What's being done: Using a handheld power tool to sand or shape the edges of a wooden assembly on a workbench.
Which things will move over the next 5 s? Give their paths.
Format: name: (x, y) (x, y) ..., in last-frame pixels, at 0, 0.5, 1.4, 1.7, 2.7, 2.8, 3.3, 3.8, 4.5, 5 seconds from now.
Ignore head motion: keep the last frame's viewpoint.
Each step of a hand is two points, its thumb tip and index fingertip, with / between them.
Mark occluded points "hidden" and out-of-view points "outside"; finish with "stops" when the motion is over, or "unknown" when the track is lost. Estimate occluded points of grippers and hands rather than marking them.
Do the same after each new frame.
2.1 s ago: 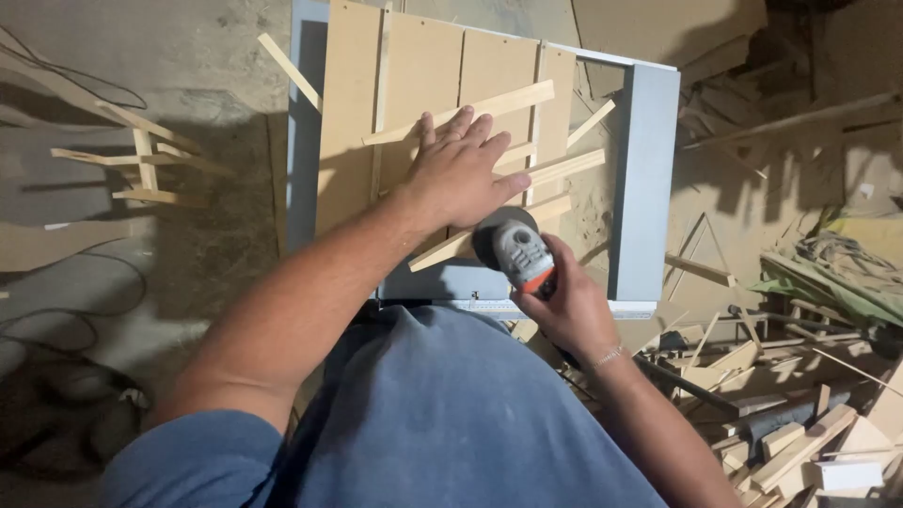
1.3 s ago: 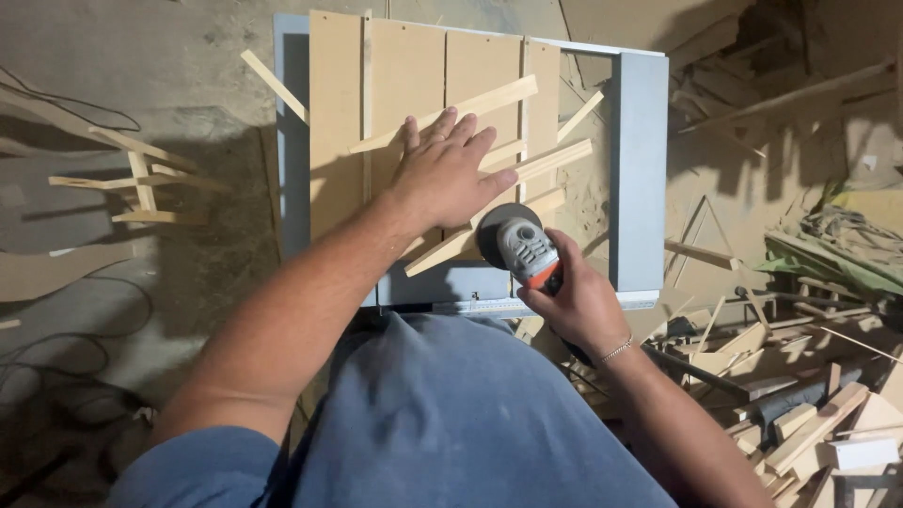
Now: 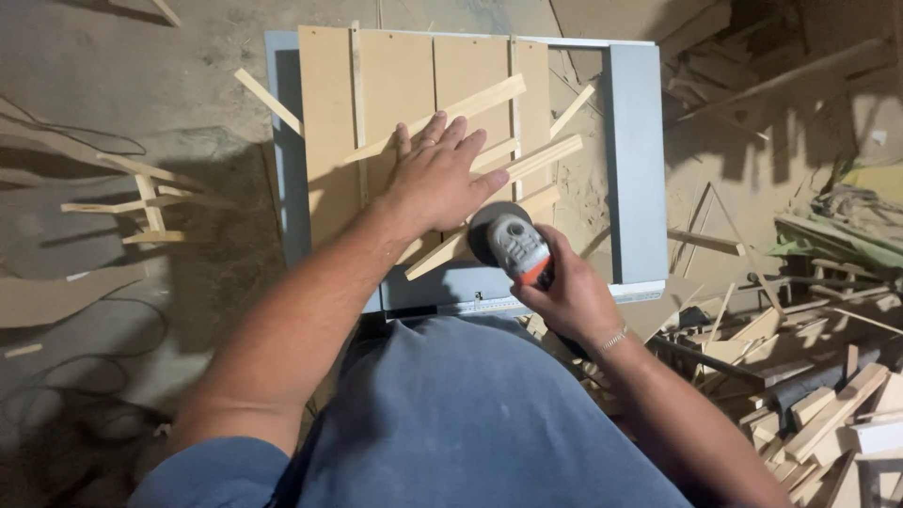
grey and orange angle grinder: (518, 247) (504, 259) (563, 279) (575, 286) (575, 290) (578, 289) (577, 281) (574, 280) (565, 278) (585, 290)
wooden slat assembly: (463, 167) (462, 165) (461, 164) (457, 135) (441, 141) (440, 142) (438, 145) (441, 160) (433, 142) (463, 186)
left hand: (506, 171)/(481, 136) (504, 169)/(479, 136) (477, 184)/(467, 167) (474, 173)/(472, 91) (473, 200)/(464, 194) (472, 203)/(475, 178) (476, 209)/(454, 205) (438, 127)/(413, 129) (441, 179)/(444, 147) (466, 190)/(431, 183)
right hand: (515, 291)/(535, 229) (504, 301)/(521, 240) (548, 323)/(585, 268) (557, 324)/(596, 275) (562, 330)/(595, 280) (565, 329)/(598, 281) (565, 322)/(596, 273) (561, 322)/(592, 275) (549, 316)/(587, 271) (560, 327)/(605, 283)

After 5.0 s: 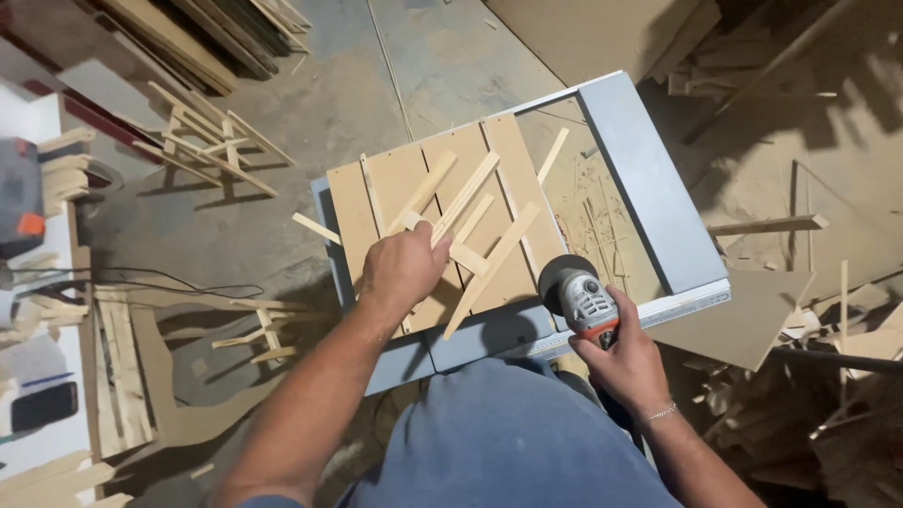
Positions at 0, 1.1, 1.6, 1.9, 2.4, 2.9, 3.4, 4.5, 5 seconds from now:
grey and orange angle grinder: (586, 302) (511, 325) (513, 317) (508, 322) (522, 321) (511, 320) (521, 322) stops
left hand: (449, 245)/(425, 248) (482, 269)/(468, 259) (479, 265)/(468, 257) (479, 265)/(468, 259) (476, 264)/(467, 253) (478, 269)/(469, 252) stops
right hand: (568, 341)/(608, 291) (508, 367)/(530, 308) (508, 359)/(532, 301) (504, 365)/(526, 304) (513, 362)/(540, 303) (507, 362)/(529, 303) (516, 363)/(540, 306) (520, 359)/(535, 303) (521, 358)/(536, 302)

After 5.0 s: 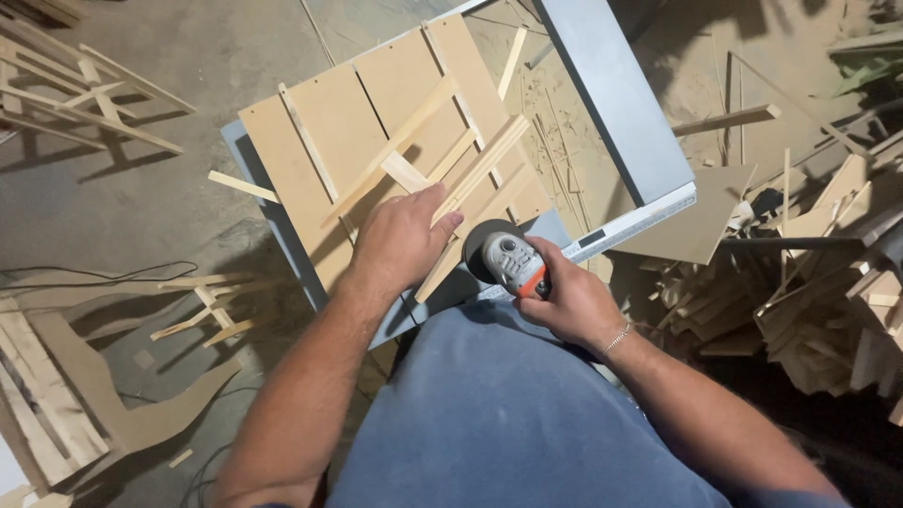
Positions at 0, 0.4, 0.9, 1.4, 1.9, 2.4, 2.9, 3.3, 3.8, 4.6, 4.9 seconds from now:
grey and orange angle grinder: (512, 262) (513, 262) (527, 257) (516, 256) (514, 257) (514, 253) (503, 264) (519, 246) (514, 250) (490, 245) (493, 253)
right hand: (520, 303)/(525, 239) (521, 306)/(527, 239) (535, 303)/(543, 237) (525, 298)/(532, 234) (523, 302)/(530, 235) (519, 300)/(529, 232) (516, 305)/(519, 240) (524, 290)/(535, 226) (520, 294)/(529, 228) (501, 289)/(506, 221) (505, 295)/(506, 226)

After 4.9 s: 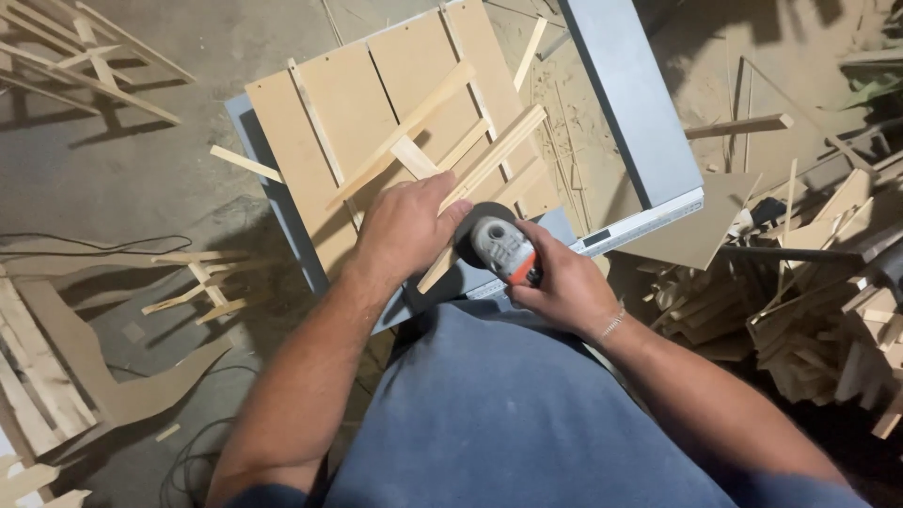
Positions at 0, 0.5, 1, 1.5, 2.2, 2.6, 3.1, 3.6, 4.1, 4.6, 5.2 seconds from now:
grey and orange angle grinder: (502, 247) (501, 236) (501, 232) (508, 229) (543, 245) (552, 258) (517, 238) (501, 222) (495, 213) (494, 218) (509, 239)
left hand: (467, 205)/(452, 177) (467, 208)/(452, 178) (468, 206)/(452, 179) (469, 207)/(453, 179) (465, 206)/(450, 178) (438, 177)/(432, 166) (455, 193)/(443, 176) (454, 193)/(440, 174) (453, 190)/(438, 172) (455, 193)/(441, 173) (459, 195)/(445, 176)
right hand: (512, 291)/(516, 221) (509, 283)/(517, 214) (507, 276)/(516, 207) (515, 272)/(523, 205) (546, 291)/(561, 226) (552, 307)/(573, 236) (523, 284)/(533, 215) (511, 265)/(515, 194) (506, 256)/(510, 188) (504, 261)/(507, 192) (519, 281)/(520, 213)

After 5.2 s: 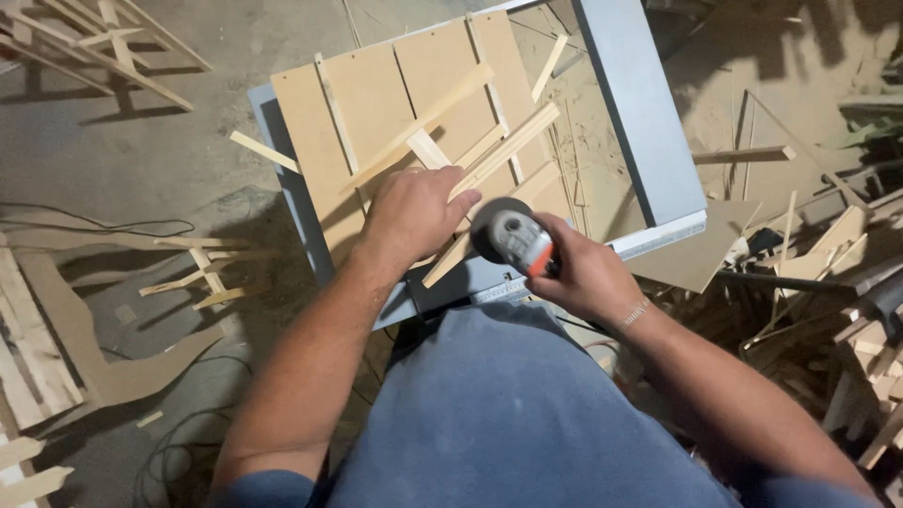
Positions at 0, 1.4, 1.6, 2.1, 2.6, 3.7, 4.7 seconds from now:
grey and orange angle grinder: (521, 241) (584, 252) (587, 250) (578, 250) (581, 258) (567, 252) (559, 255)
wooden slat assembly: (450, 172) (441, 158) (444, 161) (440, 160) (421, 152) (410, 154) (406, 156)
left hand: (475, 195)/(462, 176) (469, 205)/(444, 114) (467, 216)/(455, 124) (466, 204)/(443, 106) (405, 131)/(402, 73) (318, 253)/(340, 278) (294, 279)/(350, 292)
right hand: (528, 283)/(533, 217) (572, 297)/(603, 237) (577, 294)/(610, 235) (562, 297)/(596, 237) (567, 306)/(600, 242) (557, 298)/(587, 236) (553, 298)/(578, 236)

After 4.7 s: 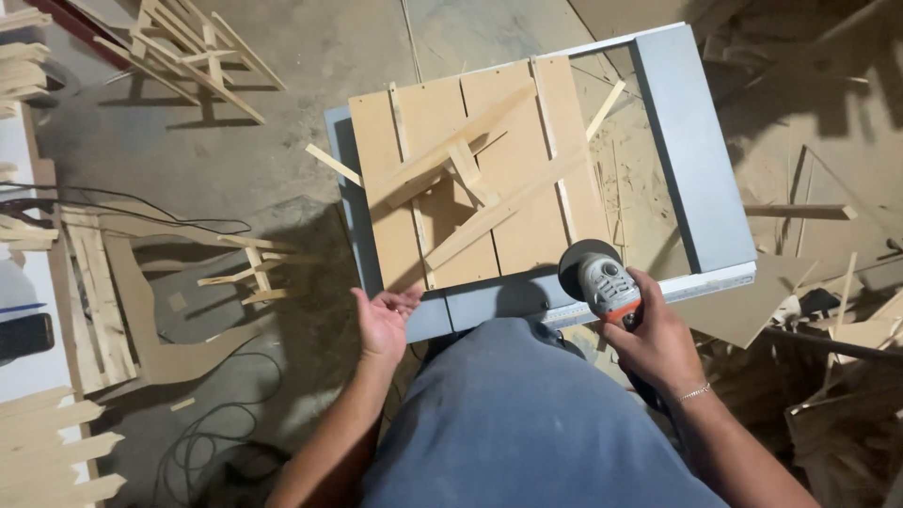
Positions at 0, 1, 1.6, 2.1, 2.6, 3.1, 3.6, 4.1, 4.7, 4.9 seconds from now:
grey and orange angle grinder: (607, 286) (638, 282) (583, 279) (586, 270) (589, 277) (560, 278) (578, 274) (575, 270) (562, 276) (580, 268)
wooden slat assembly: (468, 179) (501, 189) (509, 191) stops
left hand: (348, 283)/(397, 301) (510, 174)/(476, 177) (540, 213)/(501, 216) (525, 211)/(524, 202) (525, 227)/(526, 208) (549, 215)/(525, 191) stops
right hand: (598, 327)/(627, 270) (619, 325)/(656, 268) (586, 322)/(602, 259) (584, 314)/(607, 253) (583, 320)/(609, 259) (563, 316)/(575, 258) (575, 318)/(596, 258) (570, 312)/(594, 254) (566, 316)/(581, 256) (577, 308)/(599, 252)

